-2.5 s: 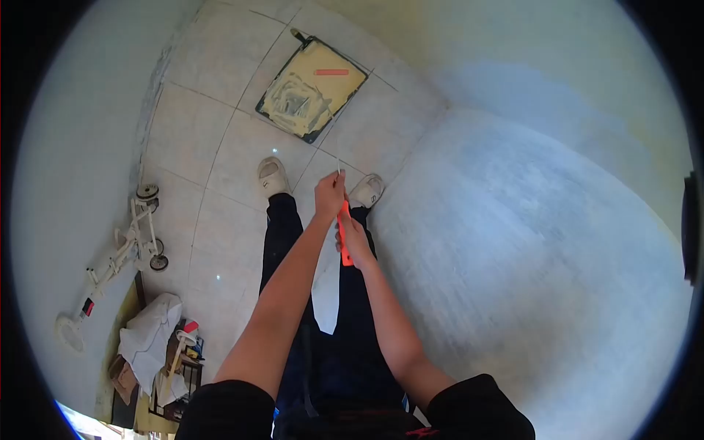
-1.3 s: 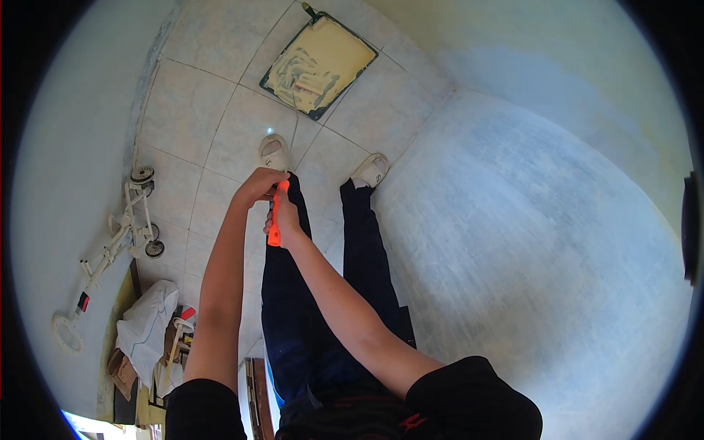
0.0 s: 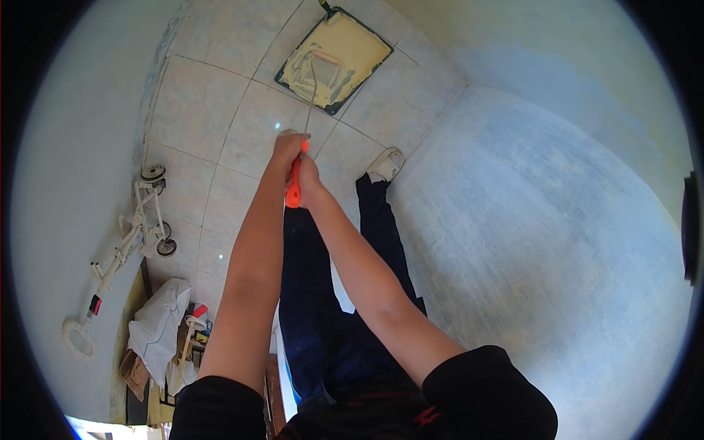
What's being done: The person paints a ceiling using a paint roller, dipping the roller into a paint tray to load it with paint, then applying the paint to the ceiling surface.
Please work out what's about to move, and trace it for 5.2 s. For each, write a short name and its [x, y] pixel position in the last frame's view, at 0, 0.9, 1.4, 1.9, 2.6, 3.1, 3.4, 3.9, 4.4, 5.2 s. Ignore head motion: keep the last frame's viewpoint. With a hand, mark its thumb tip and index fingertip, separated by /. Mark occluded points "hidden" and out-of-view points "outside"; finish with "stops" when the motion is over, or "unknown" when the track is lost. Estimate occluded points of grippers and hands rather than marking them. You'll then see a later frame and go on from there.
paint roller with orange handle: [307, 123] [294, 126] [301, 121] [293, 139] [285, 127] [282, 125] [285, 133] [287, 131] [300, 128] [351, 141]
left hand: [307, 132]/[305, 144] [284, 155]/[281, 161] [297, 137]/[302, 138] [283, 158]/[292, 161] [280, 136]/[287, 141] [275, 140]/[283, 143] [276, 155]/[281, 158] [283, 148]/[285, 152] [301, 148]/[302, 153] [350, 174]/[352, 181]
right hand: [299, 149]/[287, 164] [278, 167]/[258, 177] [290, 150]/[272, 158] [274, 182]/[260, 184] [268, 161]/[253, 162] [263, 163]/[248, 161] [263, 173]/[247, 176] [274, 166]/[252, 169] [311, 167]/[299, 190] [357, 202]/[345, 229]

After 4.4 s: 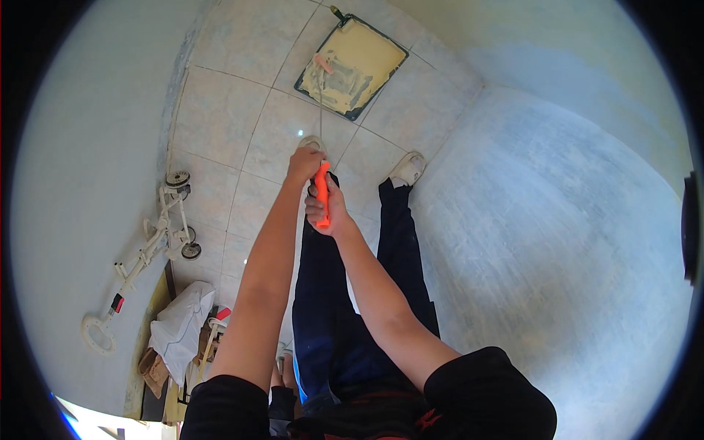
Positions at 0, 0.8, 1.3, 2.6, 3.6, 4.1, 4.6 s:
paint roller with orange handle: [321, 134] [370, 145] [488, 140] [550, 123] [598, 125] [566, 130] [541, 133]
left hand: [322, 153]/[324, 158] [370, 177]/[373, 185] [467, 177]/[464, 186] [535, 172]/[527, 173] [579, 173]/[559, 182] [536, 175]/[519, 184] [515, 181]/[499, 190]
right hand: [332, 171]/[322, 194] [378, 205]/[366, 232] [451, 200]/[433, 214] [502, 171]/[484, 176] [541, 163]/[519, 158] [509, 175]/[489, 171] [493, 185]/[476, 180]

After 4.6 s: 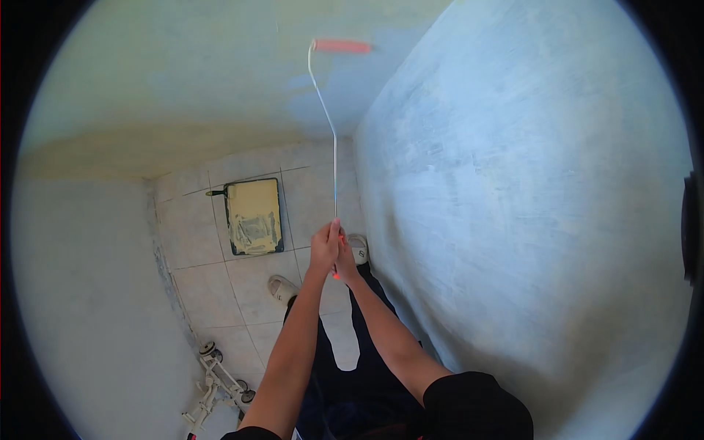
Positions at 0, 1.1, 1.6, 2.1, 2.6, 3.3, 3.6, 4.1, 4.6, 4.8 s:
paint roller with orange handle: [336, 159] [343, 87] [318, 160] [313, 166] [319, 134] [312, 186] [313, 189] [317, 170] [319, 166] [308, 171]
left hand: [339, 220]/[343, 236] [315, 172]/[323, 191] [313, 228]/[321, 242] [312, 225]/[319, 238] [300, 195]/[307, 209] [311, 228]/[318, 240] [313, 231]/[321, 243] [309, 217]/[317, 230] [303, 217]/[310, 230] [296, 220]/[302, 232]
right hand: [339, 236]/[327, 243] [315, 191]/[308, 194] [315, 245]/[310, 243] [315, 240]/[308, 246] [300, 215]/[297, 217] [307, 247]/[306, 255] [312, 253]/[311, 262] [307, 240]/[308, 244] [305, 245]/[306, 243] [298, 247]/[299, 245]

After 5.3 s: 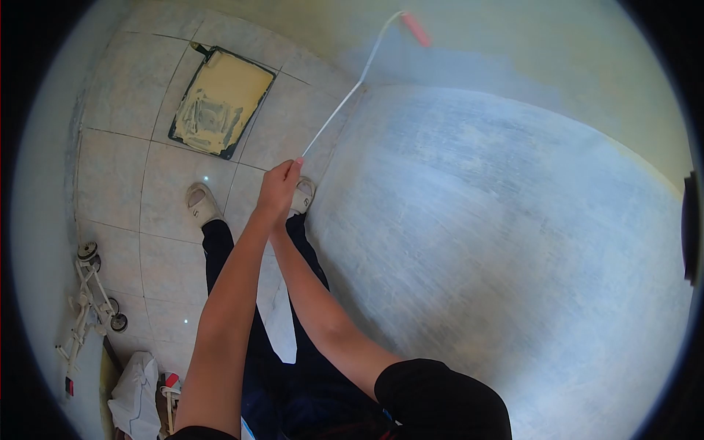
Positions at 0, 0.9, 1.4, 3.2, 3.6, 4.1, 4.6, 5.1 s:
paint roller with orange handle: [339, 108] [310, 109] [342, 112] [304, 108] [310, 112] [292, 109] [325, 120] [340, 125]
left hand: [300, 161]/[294, 178] [288, 152]/[282, 169] [311, 161]/[306, 177] [284, 149]/[280, 167] [287, 156]/[281, 176] [279, 144]/[276, 166] [301, 160]/[295, 181] [322, 166]/[317, 184]
right hand: [261, 195]/[261, 191] [259, 183]/[256, 180] [261, 187]/[257, 186] [253, 185]/[254, 186] [254, 190]/[254, 191] [254, 184]/[251, 186] [273, 194]/[269, 193] [290, 201]/[289, 200]

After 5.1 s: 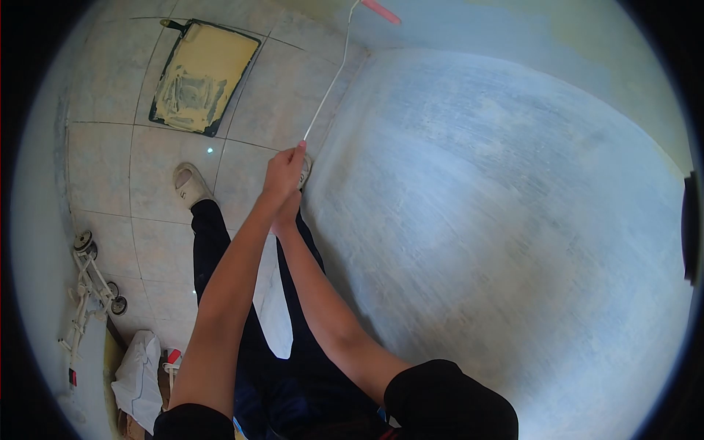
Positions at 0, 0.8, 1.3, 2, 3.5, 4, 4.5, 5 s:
paint roller with orange handle: [327, 95] [304, 82] [359, 99] [340, 91] [323, 99] [377, 85] [378, 70] [362, 64]
left hand: [303, 145]/[300, 165] [284, 129]/[280, 147] [323, 168]/[318, 188] [310, 139]/[307, 152] [329, 138]/[323, 145] [410, 143]/[390, 138] [303, 103]/[299, 101] [336, 97]/[330, 98]
right hand: [269, 185]/[269, 183] [258, 168]/[256, 166] [289, 206]/[294, 193] [285, 168]/[286, 163] [315, 155]/[303, 170] [386, 150]/[375, 169] [390, 129]/[393, 137] [376, 103]/[381, 110]

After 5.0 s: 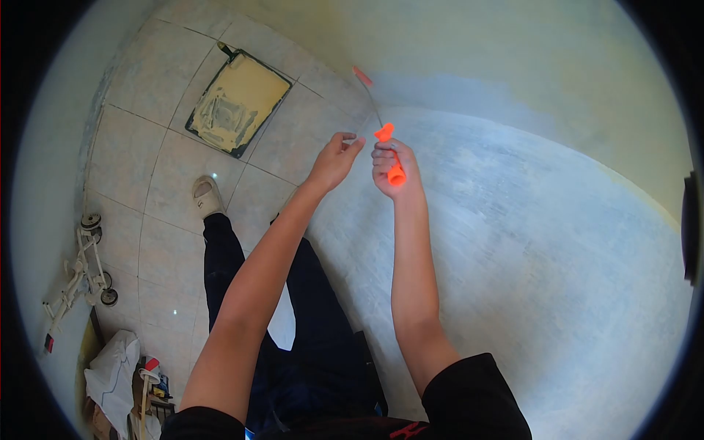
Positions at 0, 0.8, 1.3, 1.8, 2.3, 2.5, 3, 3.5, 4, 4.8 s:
paint roller with orange handle: [380, 119] [402, 147] [364, 121] [380, 131] [374, 136] [360, 128] [357, 124] [360, 122] [363, 133] [282, 184]
left hand: [361, 139]/[353, 139] [332, 145]/[331, 149] [323, 151]/[323, 157] [325, 155]/[325, 161] [299, 157]/[304, 160] [305, 156]/[310, 160] [291, 148]/[294, 150] [304, 142]/[301, 138] [310, 140]/[308, 135] [231, 181]/[238, 182]
right hand: [385, 145]/[388, 151] [407, 203]/[407, 206] [367, 147]/[369, 149] [384, 171]/[386, 175] [375, 175]/[377, 179] [365, 161]/[367, 163] [363, 153]/[364, 155] [367, 149]/[368, 151] [365, 158]/[367, 162] [285, 238]/[289, 251]

